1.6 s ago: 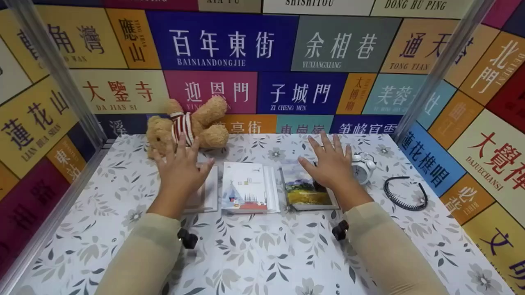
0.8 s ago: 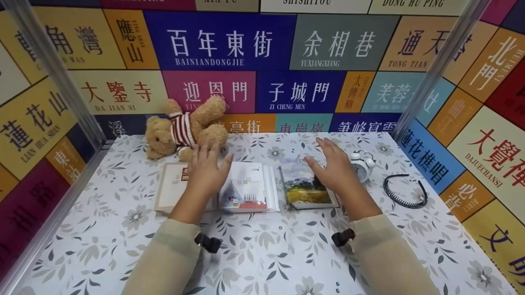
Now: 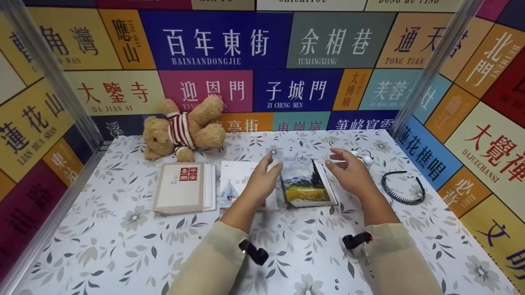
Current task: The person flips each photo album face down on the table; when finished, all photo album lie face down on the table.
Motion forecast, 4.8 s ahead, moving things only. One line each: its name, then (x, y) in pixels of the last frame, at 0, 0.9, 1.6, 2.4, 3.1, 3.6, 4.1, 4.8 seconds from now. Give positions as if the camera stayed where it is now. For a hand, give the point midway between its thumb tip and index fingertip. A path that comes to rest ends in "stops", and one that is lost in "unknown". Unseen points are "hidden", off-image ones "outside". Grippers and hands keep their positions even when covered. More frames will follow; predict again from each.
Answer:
left hand: (281, 153) (295, 171) (301, 172) (297, 162) (306, 165) (304, 175) stops
right hand: (332, 151) (326, 170) (320, 175) (308, 166) (319, 153) (329, 156) (326, 163) (328, 168)

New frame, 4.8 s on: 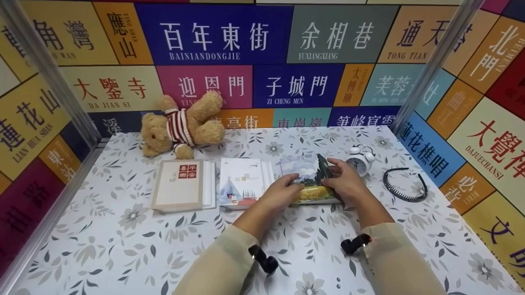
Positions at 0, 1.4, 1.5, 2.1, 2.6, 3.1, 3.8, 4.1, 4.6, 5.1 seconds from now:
white illustrated photo album with blue spine: (244, 183) (244, 183) (244, 183) (244, 183) (245, 183) (244, 178) (244, 174) (246, 172) (247, 173) (252, 174)
left hand: (306, 175) (227, 153) (227, 154) (230, 161) (230, 165) (233, 161) (237, 154) (241, 151) (248, 154) (246, 165)
right hand: (329, 164) (262, 150) (262, 150) (265, 160) (262, 164) (260, 164) (254, 159) (253, 154) (257, 147) (262, 150)

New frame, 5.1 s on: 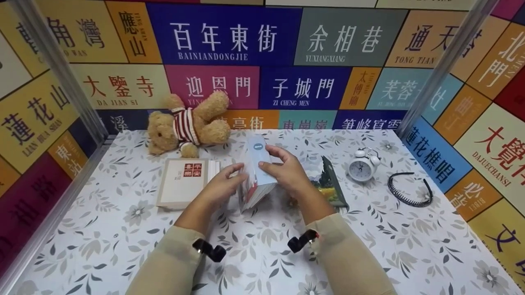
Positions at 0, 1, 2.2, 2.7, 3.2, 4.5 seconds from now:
left hand: (251, 165) (252, 181) (245, 167) (209, 157) (179, 157) (173, 159)
right hand: (267, 151) (272, 163) (262, 162) (229, 164) (209, 167) (203, 175)

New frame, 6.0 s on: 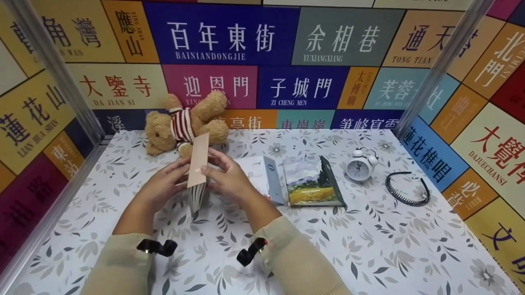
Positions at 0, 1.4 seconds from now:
beige photo album with red Chinese characters: (198, 174) (188, 183)
left hand: (198, 156) (191, 175)
right hand: (210, 155) (216, 172)

